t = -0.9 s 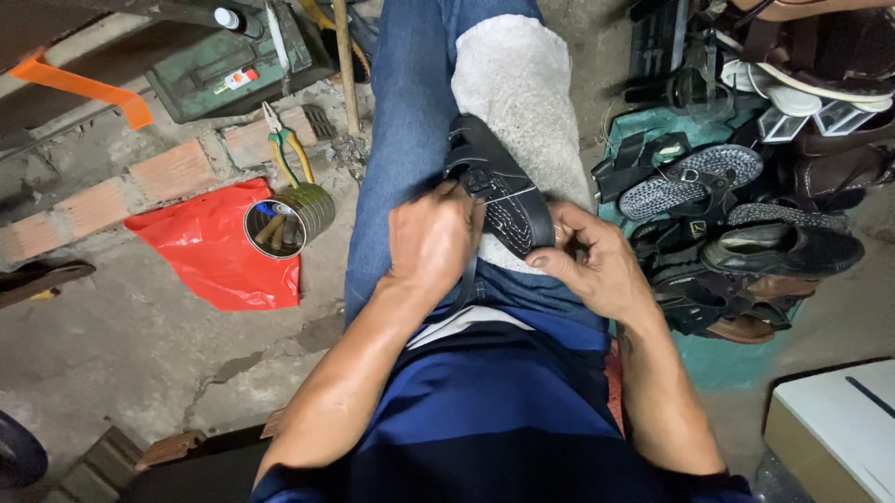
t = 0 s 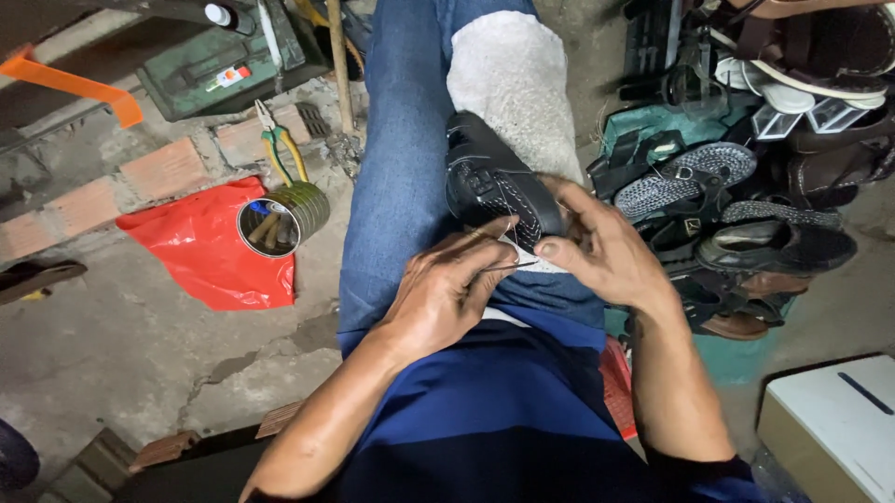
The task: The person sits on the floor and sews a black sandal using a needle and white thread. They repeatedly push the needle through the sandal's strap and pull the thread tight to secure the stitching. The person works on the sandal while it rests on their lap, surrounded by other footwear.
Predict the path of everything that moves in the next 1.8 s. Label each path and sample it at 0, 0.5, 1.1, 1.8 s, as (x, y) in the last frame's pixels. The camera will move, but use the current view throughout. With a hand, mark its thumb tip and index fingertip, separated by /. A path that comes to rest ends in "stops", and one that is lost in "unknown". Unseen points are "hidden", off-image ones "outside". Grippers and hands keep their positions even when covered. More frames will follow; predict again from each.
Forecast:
black sandal: (501, 182) (526, 168) (525, 163) (511, 174)
needle with white thread: (513, 247) (479, 193) (499, 182) hidden
left hand: (511, 261)/(522, 260) (469, 227)/(462, 224) (490, 217)/(514, 190) (466, 219)/(482, 219)
right hand: (541, 246)/(537, 191) (591, 199)/(580, 215) (571, 186)/(571, 197) (529, 206)/(545, 211)

